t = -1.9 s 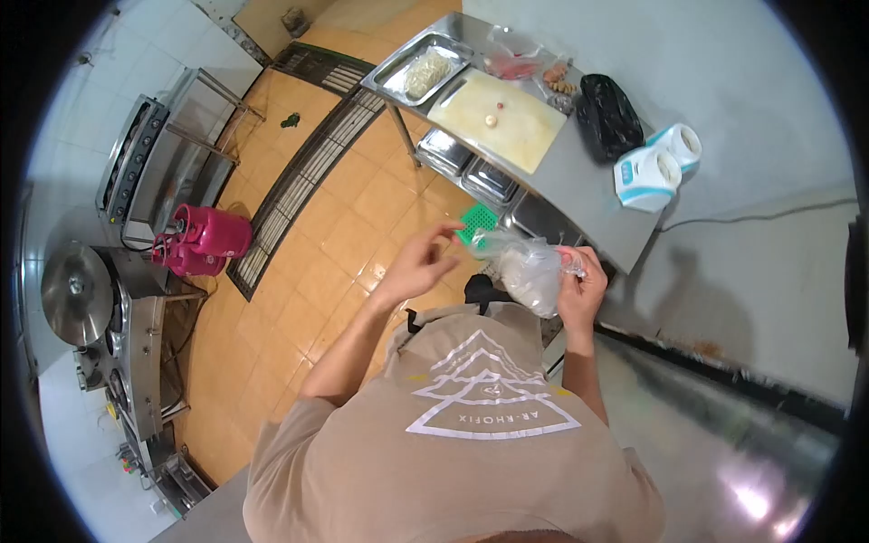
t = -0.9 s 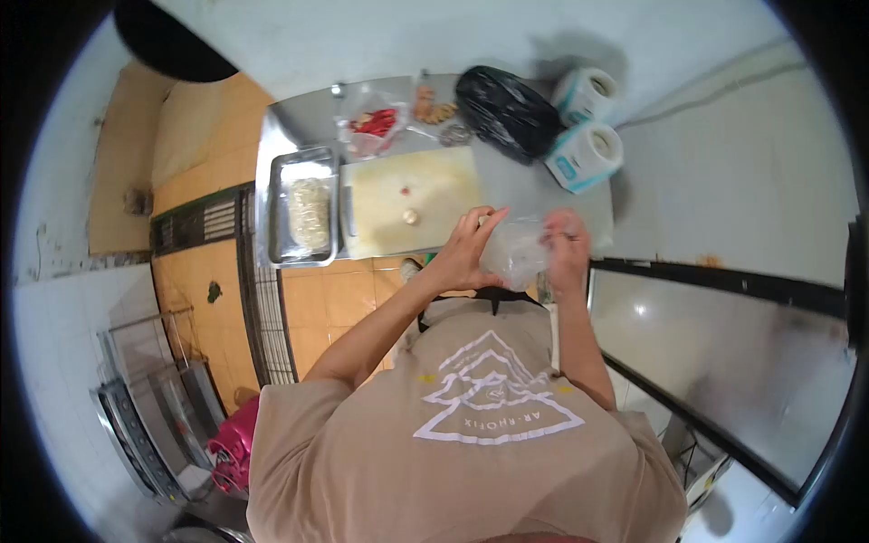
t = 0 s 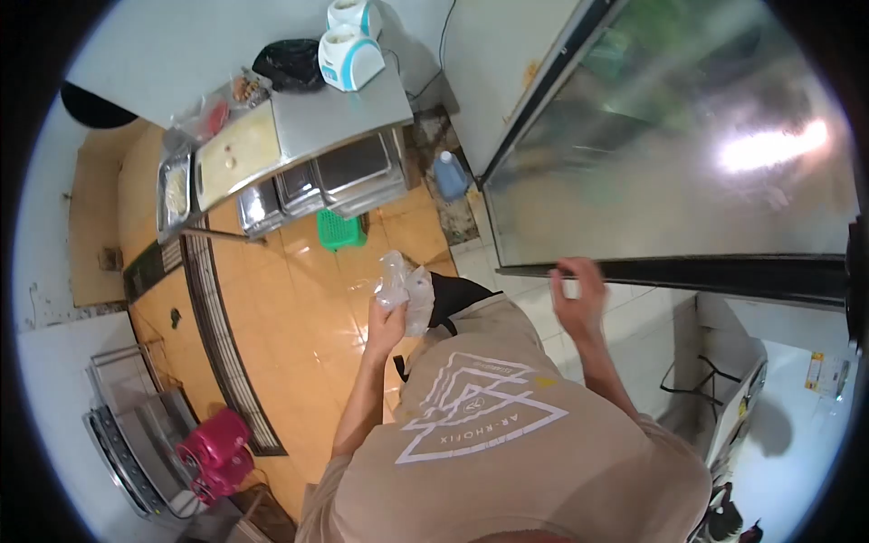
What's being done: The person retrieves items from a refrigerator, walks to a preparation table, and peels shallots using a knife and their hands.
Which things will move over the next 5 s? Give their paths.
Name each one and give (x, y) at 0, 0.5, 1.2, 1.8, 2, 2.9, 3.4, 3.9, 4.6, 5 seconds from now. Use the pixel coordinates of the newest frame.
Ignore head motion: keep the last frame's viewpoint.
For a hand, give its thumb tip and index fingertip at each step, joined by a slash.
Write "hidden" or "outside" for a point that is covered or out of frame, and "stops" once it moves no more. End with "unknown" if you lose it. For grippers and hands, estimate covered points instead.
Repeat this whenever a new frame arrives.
clear plastic bag of shallots: (407, 292) (539, 328) (615, 376) (645, 357) (661, 333) (688, 321) (725, 337) (732, 379) (734, 419) (727, 447)
black-framed glass refrigerator door: (672, 163) (710, 175) (682, 134) (652, 82) (648, 83) (631, 78) (491, 116) stops
left hand: (408, 301)/(412, 301) (539, 334)/(539, 336) (613, 381)/(616, 380) (644, 361)/(645, 360) (658, 341)/(660, 339) (689, 327)/(688, 325) (727, 342)/(731, 328) (733, 379)/(735, 374) (731, 420)/(733, 419) (727, 447)/(728, 446)
right hand: (556, 275)/(561, 260) (687, 271)/(690, 289) (738, 191)/(760, 183) (723, 114)/(741, 106) (714, 96)/(737, 91) (703, 93)/(722, 73) (723, 335)/(724, 311) (735, 371)/(736, 368) (740, 413)/(738, 413) (731, 442)/(731, 441)

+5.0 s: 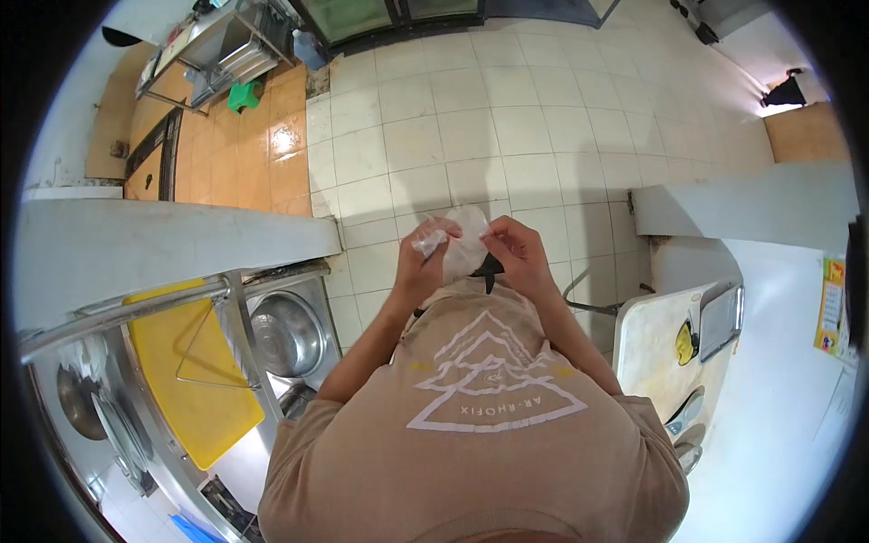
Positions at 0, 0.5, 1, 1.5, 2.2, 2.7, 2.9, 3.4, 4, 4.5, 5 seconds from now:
clear plastic bag of shallots: (458, 244) (518, 379) (582, 518) outside (610, 542) outside outside outside outside outside outside
left hand: (444, 234)/(453, 236) (514, 372)/(522, 373) (588, 521)/(587, 515) (558, 535)/(559, 536) outside outside outside outside outside outside outside
right hand: (485, 243)/(483, 238) (536, 389)/(538, 384) (594, 512)/(594, 515) outside (611, 511)/(614, 494) outside/(592, 529) outside/(585, 542) outside/(578, 537) (599, 532)/(605, 532) outside outside

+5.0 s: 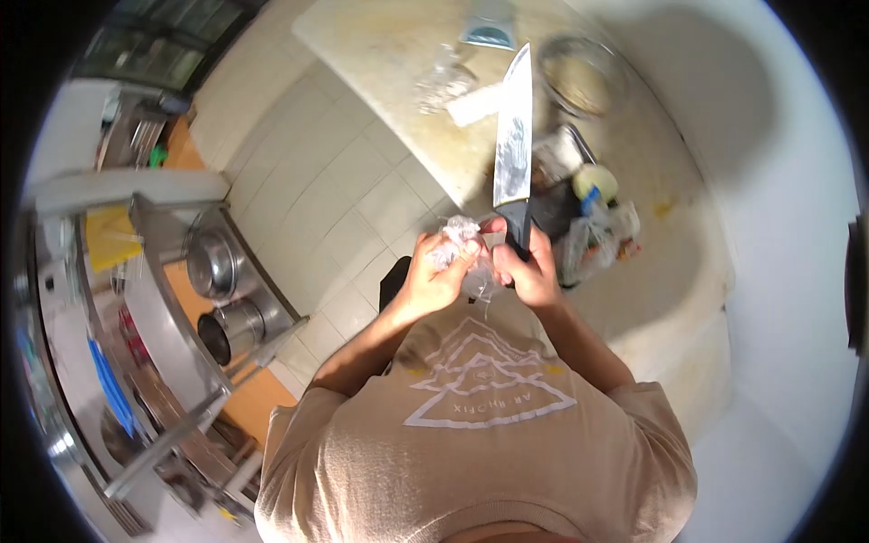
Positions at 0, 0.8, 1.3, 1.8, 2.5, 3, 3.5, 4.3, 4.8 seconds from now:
clear plastic bag of shallots: (471, 258) (206, 196) (147, 147) (127, 131) (100, 136) (92, 157) (94, 164) (103, 131) (106, 125)
large black-handled kitchen knife: (515, 156) (64, 224) (61, 159) (69, 135) (63, 134) (57, 159) (58, 166) (75, 139) (76, 129)
left hand: (477, 242)/(480, 256) (146, 198)/(151, 192) (114, 143)/(112, 150) (108, 139)/(113, 137) (82, 143)/(86, 139) (77, 164)/(80, 162) (82, 171)/(82, 171) (88, 153)/(88, 149) (74, 159)/(74, 157)
right hand: (491, 253)/(489, 231) (169, 194)/(171, 186) (122, 141)/(123, 141) (101, 128)/(103, 129) (85, 132)/(85, 133) (79, 153)/(80, 153) (84, 158)/(84, 158) (92, 130)/(93, 129) (89, 121)/(92, 120)

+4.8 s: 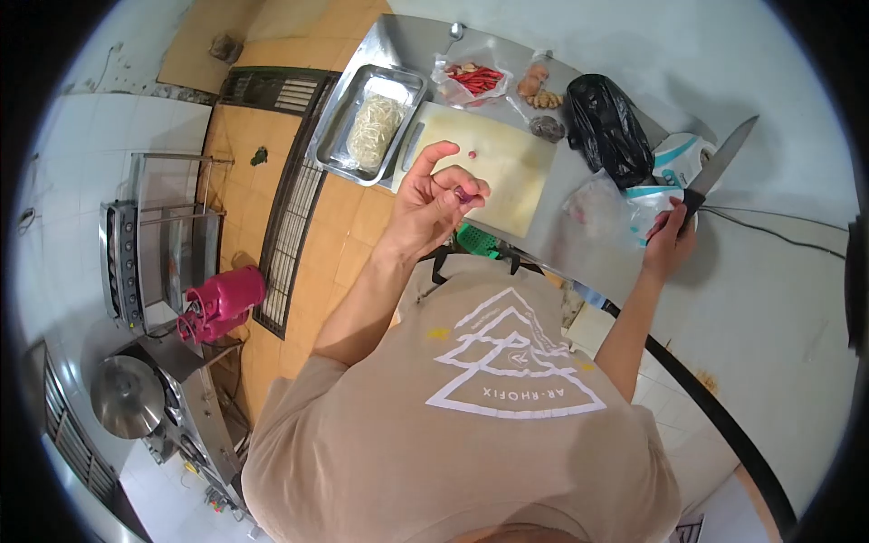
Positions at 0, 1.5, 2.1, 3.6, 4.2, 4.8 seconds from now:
large black-handled kitchen knife: (710, 174) (515, 189) (516, 192) (513, 191) (547, 199) (585, 195)
small purple shallot: (466, 195) (507, 184) (502, 186) (494, 175) hidden hidden
left hand: (451, 198)/(456, 146) (508, 187)/(508, 182) (509, 189)/(508, 184) (498, 178)/(493, 177) (526, 177)/(540, 180) (574, 171)/(573, 176)
right hand: (674, 202)/(668, 200) (518, 231)/(521, 203) (517, 233)/(522, 205) (511, 228)/(521, 201) (549, 223)/(557, 200) (587, 223)/(599, 202)

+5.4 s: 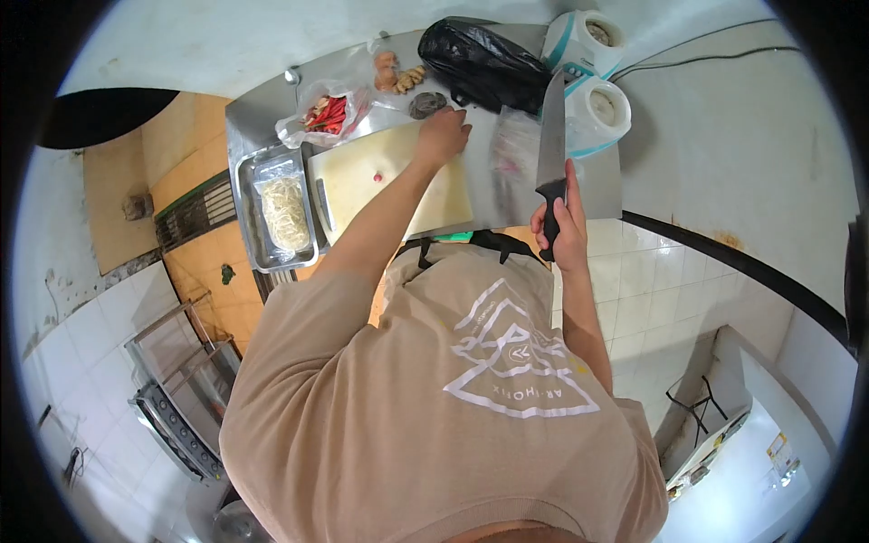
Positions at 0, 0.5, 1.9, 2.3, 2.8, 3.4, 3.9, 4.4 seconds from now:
large black-handled kitchen knife: (551, 160) (573, 188) (566, 181) (493, 172) (425, 170) (338, 177) (289, 256) (298, 252)
small purple shallot: hidden hidden hidden (402, 180) (388, 182) (323, 256) (292, 272) (298, 287)
left hand: (466, 127)/(463, 119) (484, 95)/(477, 94) (471, 77)/(473, 74) (383, 174)/(374, 157) (396, 189)/(391, 179) (348, 275)/(319, 247) (317, 277)/(290, 271) (310, 287)/(299, 277)
right hand: (558, 198)/(569, 164) (575, 225)/(587, 193) (570, 219)/(581, 185) (507, 212)/(509, 176) (438, 204)/(439, 153) (338, 255)/(327, 195) (329, 295)/(307, 240) (333, 288)/(311, 252)

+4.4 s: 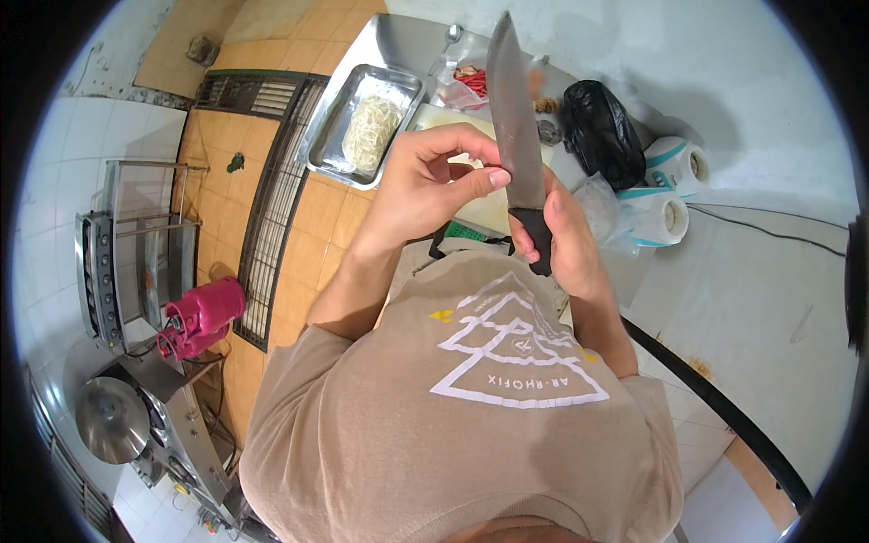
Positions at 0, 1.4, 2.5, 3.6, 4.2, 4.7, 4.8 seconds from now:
large black-handled kitchen knife: (520, 143) (548, 155) (531, 149) (454, 187) (433, 191) (419, 183) (437, 157)
small purple shallot: (494, 167) (489, 147) (502, 166) (493, 163) stops
left hand: (500, 177)/(502, 161) (469, 146)/(496, 140) (496, 181)/(490, 161) (471, 172)/(478, 130) (460, 184)/(476, 143) (469, 199)/(475, 152) (469, 184)/(476, 140)
right hand: (560, 186)/(501, 155) (576, 184)/(531, 163) (564, 191)/(519, 170) (515, 228)/(513, 169) (512, 235)/(509, 167) (524, 232)/(522, 169) (526, 221)/(527, 158)

